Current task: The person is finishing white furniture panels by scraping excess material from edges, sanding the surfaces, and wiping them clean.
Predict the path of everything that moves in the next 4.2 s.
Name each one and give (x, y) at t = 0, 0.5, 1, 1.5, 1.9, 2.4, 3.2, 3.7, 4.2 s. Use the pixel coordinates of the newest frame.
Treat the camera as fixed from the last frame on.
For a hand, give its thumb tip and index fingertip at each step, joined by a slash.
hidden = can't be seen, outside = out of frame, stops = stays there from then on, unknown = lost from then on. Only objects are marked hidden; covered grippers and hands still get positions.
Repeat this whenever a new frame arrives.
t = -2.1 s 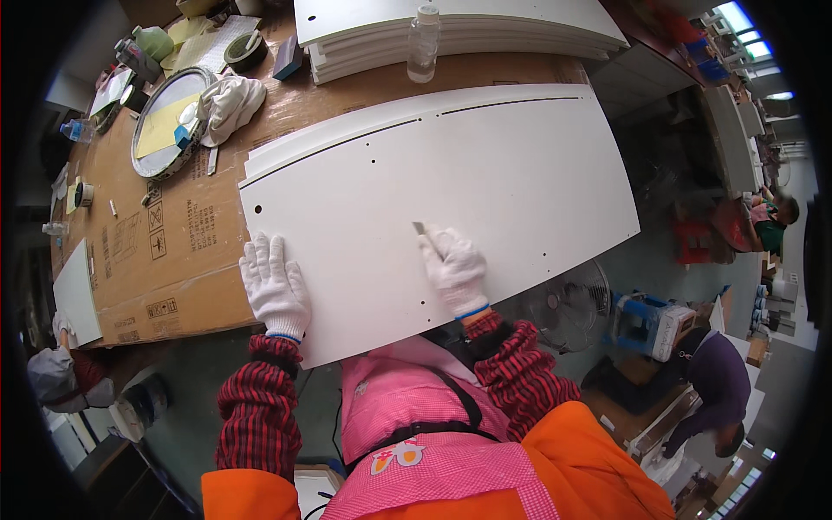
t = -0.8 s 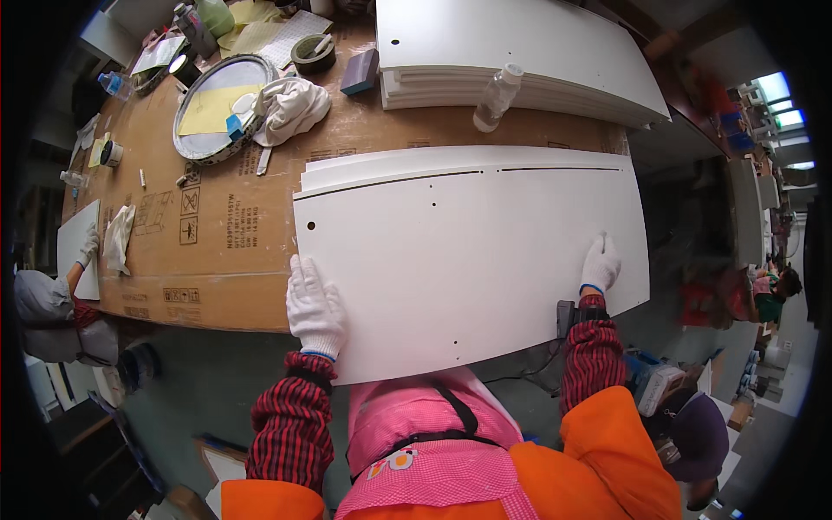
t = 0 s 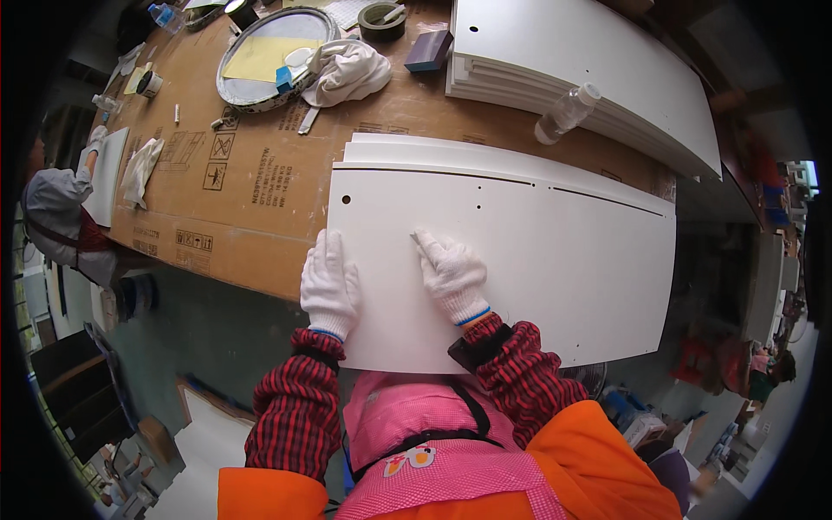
metal scraper blade with black grip: (415, 238) (358, 274) (512, 198) (374, 180) (360, 188) (365, 190) (439, 199) (480, 206) hidden
left hand: (350, 267)/(332, 232) (344, 269)/(324, 235) (351, 276)/(331, 239) (350, 275)/(329, 239) (354, 274)/(331, 238) (352, 274)/(329, 238) (361, 259)/(343, 224) (362, 253)/(343, 223) (359, 252)/(341, 224)
right hand: (425, 252)/(419, 234) (373, 285)/(360, 271) (513, 213)/(515, 194) (381, 198)/(379, 172) (373, 203)/(367, 178) (377, 205)/(371, 184) (640, 239)/(641, 229) (482, 216)/(478, 195) (616, 179)/(626, 163)

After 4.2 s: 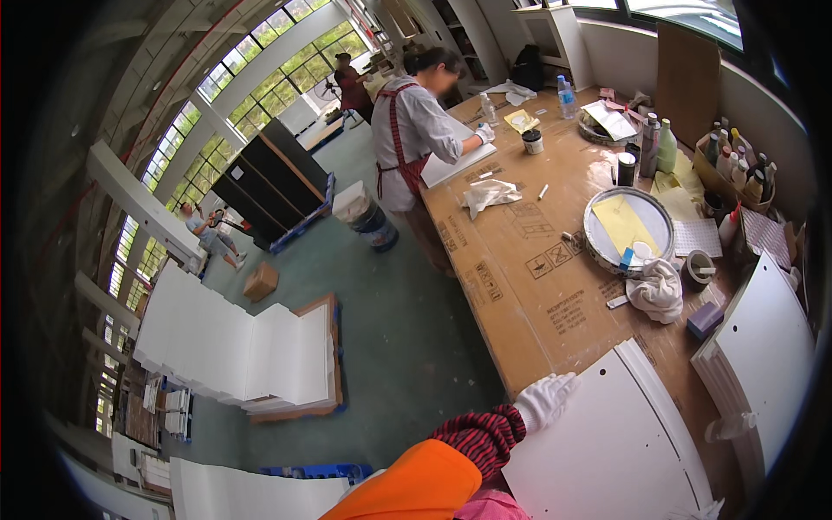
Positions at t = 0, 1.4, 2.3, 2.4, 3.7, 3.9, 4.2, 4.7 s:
metal scraper blade with black grip: hidden outside hidden hidden outside outside (690, 511) (619, 488)
left hand: (563, 402)/(574, 377) (650, 477)/(673, 455) (651, 474)/(675, 453) (651, 474)/(675, 454) (656, 472)/(677, 450) (656, 473)/(677, 451) (658, 473)/(675, 453) (644, 474)/(641, 476)
right hand: (713, 500)/(729, 492) outside unknown

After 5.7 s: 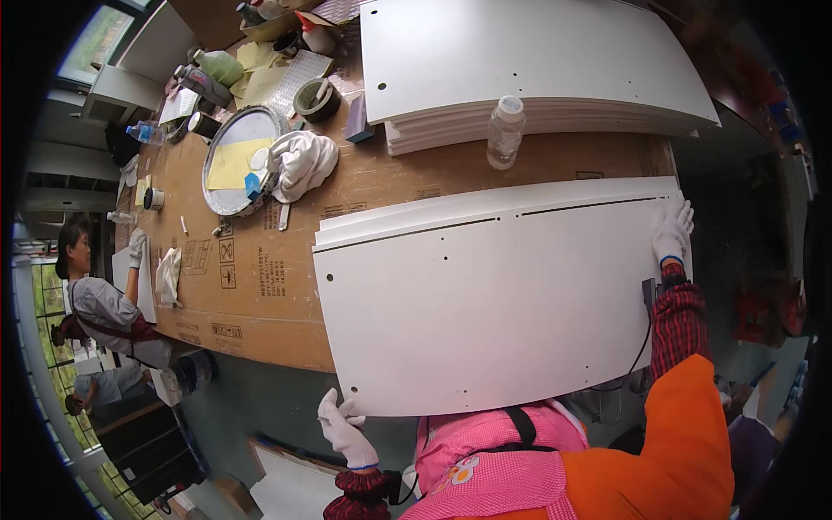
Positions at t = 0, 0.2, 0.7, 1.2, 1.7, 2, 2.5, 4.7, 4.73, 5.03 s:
left hand: (327, 403)/(336, 395) (329, 412)/(338, 408) (335, 426)/(348, 423) (330, 459)/(340, 455) (319, 382)/(311, 374) (326, 373)/(320, 369) (319, 367)/(319, 367) (335, 358)/(346, 367) stops
right hand: (647, 205)/(670, 192) (495, 226)/(520, 185) (373, 449)/(356, 435) (370, 389)/(343, 357) (437, 388)/(427, 350) (680, 339)/(693, 332) (393, 405)/(370, 376) (651, 229)/(667, 209) (653, 229)/(668, 209) (657, 233)/(673, 214)

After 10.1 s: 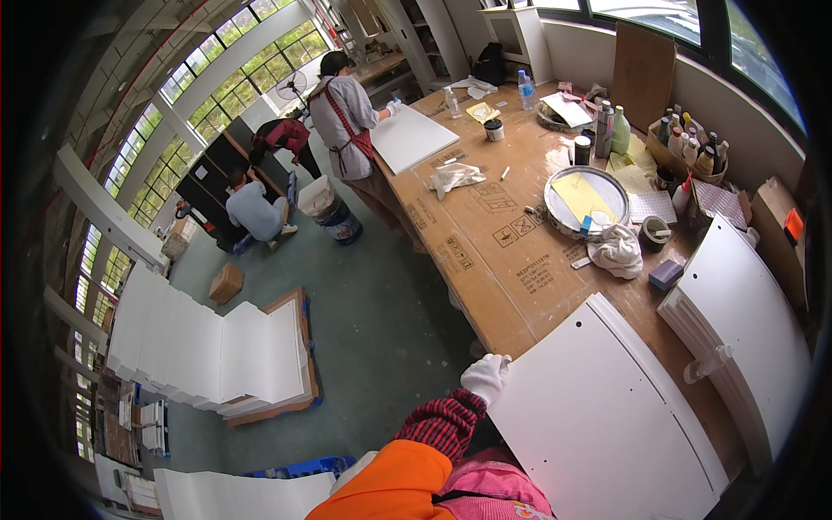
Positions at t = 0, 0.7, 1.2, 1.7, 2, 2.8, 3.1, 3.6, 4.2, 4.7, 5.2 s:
left hand: (508, 357)/(497, 366) (508, 357)/(498, 366) (508, 357)/(497, 366) (508, 357)/(498, 365) (509, 358)/(499, 367) (510, 357)/(499, 365) (510, 358)/(499, 366) (508, 358)/(499, 365) (510, 357)/(500, 365) (511, 358)/(501, 366) (510, 335)/(503, 338)
right hand: (673, 518)/(692, 518) (675, 507)/(694, 508) (667, 499)/(687, 500) (668, 487)/(688, 487) (668, 483)/(689, 483) (670, 476)/(691, 477) (670, 471)/(691, 472) (670, 457)/(691, 458) (665, 432)/(688, 432) (666, 432)/(688, 434) outside

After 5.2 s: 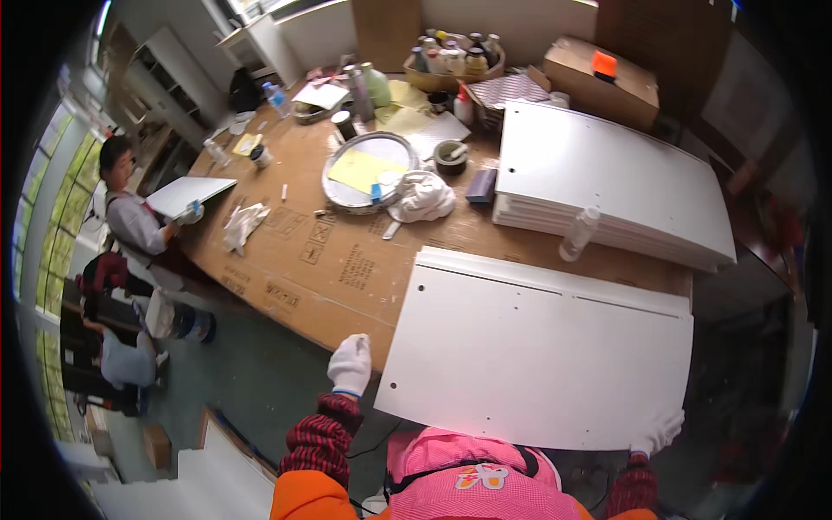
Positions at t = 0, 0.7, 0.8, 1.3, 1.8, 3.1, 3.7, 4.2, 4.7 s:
metal scraper blade with black grip: hidden (540, 383) (566, 387) (637, 384) (706, 326) (490, 232) (486, 240) stops
small blue block: (376, 192) (376, 192) (376, 192) (376, 192) (376, 192) (373, 192) (476, 273) (712, 324) (707, 326)
left hand: (372, 337)/(370, 342) (561, 379)/(558, 392) (584, 384)/(579, 398) (661, 381)/(650, 385) (617, 345)/(607, 336) (370, 201)/(356, 206) (444, 285)/(458, 299) (544, 364)/(537, 359) (565, 330)/(550, 311)
right hand: (653, 412)/(676, 408) (652, 418)/(670, 409) (669, 438)/(676, 437) (644, 408)/(632, 404) (703, 334)/(697, 333) (488, 242)/(491, 233) (472, 297)/(464, 277) (716, 325)/(713, 314) (710, 323)/(703, 315)

